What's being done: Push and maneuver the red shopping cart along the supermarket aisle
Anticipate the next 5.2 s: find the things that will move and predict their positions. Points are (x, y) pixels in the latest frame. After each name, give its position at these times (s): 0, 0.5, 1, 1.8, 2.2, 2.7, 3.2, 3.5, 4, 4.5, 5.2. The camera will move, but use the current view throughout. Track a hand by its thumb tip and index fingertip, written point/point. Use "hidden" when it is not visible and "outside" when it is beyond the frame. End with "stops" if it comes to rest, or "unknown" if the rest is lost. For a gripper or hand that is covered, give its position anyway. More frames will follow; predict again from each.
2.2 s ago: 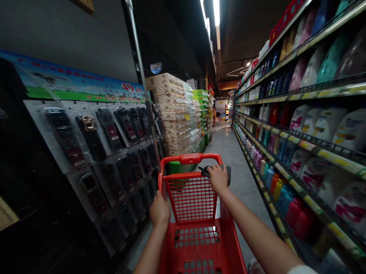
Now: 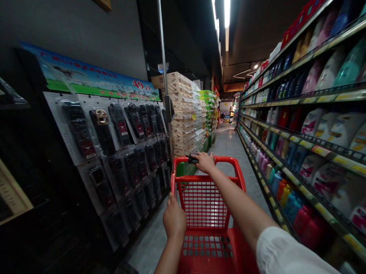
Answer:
dark gray cleaning cloth: (196, 159) (200, 158) (181, 166) (193, 165) (206, 162) (223, 155) (208, 159) (231, 165) (234, 176) (225, 161) (241, 188)
left hand: (173, 206)/(170, 194) (174, 208)/(172, 195) (174, 208)/(172, 196) (175, 206)/(171, 195) (177, 204)/(172, 193) (177, 202)/(171, 193) (179, 200)/(171, 191) (179, 199)/(171, 190) (179, 198)/(172, 189) stops
right hand: (197, 163)/(192, 155) (197, 160)/(195, 155) (180, 170)/(173, 165) (192, 169)/(187, 171) (211, 166)/(201, 160) (225, 156)/(219, 152) (212, 159)/(204, 155) (237, 166)/(227, 163) (241, 178)/(232, 173) (232, 165)/(221, 161) (249, 195)/(236, 186)

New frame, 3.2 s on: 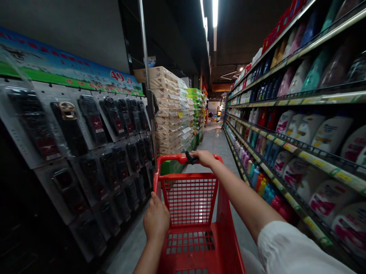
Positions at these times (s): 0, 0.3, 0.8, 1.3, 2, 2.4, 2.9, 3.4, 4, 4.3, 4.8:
red shopping cart: (193, 221) (193, 220) (191, 219) (192, 216) (194, 221) (193, 223) (192, 225) (191, 229) stops
dark gray cleaning cloth: (193, 158) (214, 163) (216, 174) (209, 160) (222, 185) (221, 192) (195, 176) (194, 177) (199, 177) (207, 184) (222, 196)
right hand: (196, 158)/(189, 155) (219, 164)/(210, 161) (223, 176)/(215, 171) (215, 163)/(205, 160) (230, 191)/(218, 183) (228, 196)/(217, 187) (194, 183)/(189, 171) (195, 181)/(188, 173) (201, 181)/(192, 173) unknown

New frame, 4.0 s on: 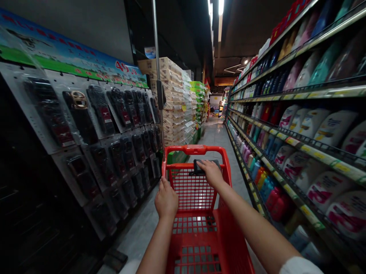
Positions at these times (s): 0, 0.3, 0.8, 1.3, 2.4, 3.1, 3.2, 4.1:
dark gray cleaning cloth: (203, 167) (211, 173) (225, 184) (214, 147) (171, 159) (167, 167) (168, 170) (187, 167)
left hand: (169, 188)/(163, 178) (169, 187)/(162, 177) (169, 186)/(162, 177) (168, 187)/(162, 178) (167, 191)/(161, 181) (165, 189)/(163, 180) (164, 188)/(161, 180) (157, 184)/(163, 183)

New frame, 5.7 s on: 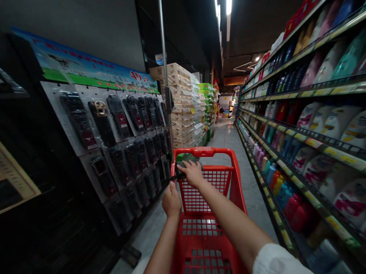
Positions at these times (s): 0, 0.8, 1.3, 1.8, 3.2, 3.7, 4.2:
dark gray cleaning cloth: (185, 168) (189, 170) (221, 182) (189, 189) (182, 189) (201, 175) (217, 179)
right hand: (185, 175)/(178, 167) (189, 180)/(181, 172) (218, 192)/(218, 175) (189, 201)/(181, 187) (177, 191)/(177, 185) (202, 185)/(200, 172) (215, 185)/(208, 176)

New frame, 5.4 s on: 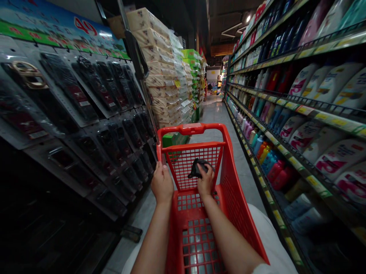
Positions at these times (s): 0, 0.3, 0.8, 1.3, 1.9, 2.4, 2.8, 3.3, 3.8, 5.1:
red shopping cart: (198, 196) (200, 196) (198, 194) (197, 195) (195, 195) (195, 192) (195, 197) (195, 196) (196, 196) (196, 203)
dark gray cleaning cloth: (198, 168) (205, 163) (186, 171) (203, 192) (207, 192) (215, 157) (204, 149) (219, 157) hidden (219, 185)
left hand: (164, 167)/(163, 160) (164, 168)/(164, 161) (162, 168)/(162, 161) (168, 171)/(163, 161) (169, 171)/(164, 162) (168, 170)/(163, 161) (169, 173)/(162, 162) (165, 174)/(158, 163) (166, 174)/(160, 163) (169, 175)/(161, 163)
right hand: (203, 177)/(199, 164) (204, 172)/(205, 162) (191, 180)/(182, 169) (202, 194)/(198, 192) (210, 193)/(207, 187) (212, 163)/(215, 157) (208, 161)/(208, 146) (220, 165)/(217, 168) unknown

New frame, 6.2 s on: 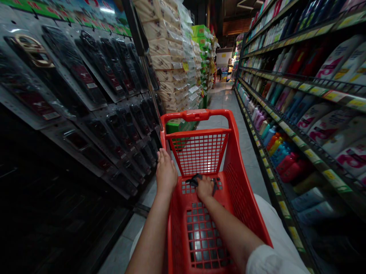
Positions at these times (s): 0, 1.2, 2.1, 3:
dark gray cleaning cloth: (200, 182) (177, 177) (174, 162) (170, 150)
left hand: (171, 161)/(165, 148) (167, 160)/(164, 148) (166, 159)/(163, 150) (153, 164)/(161, 155)
right hand: (199, 184)/(198, 180) (172, 168)/(169, 167) (169, 161)/(168, 156) (168, 151)/(163, 146)

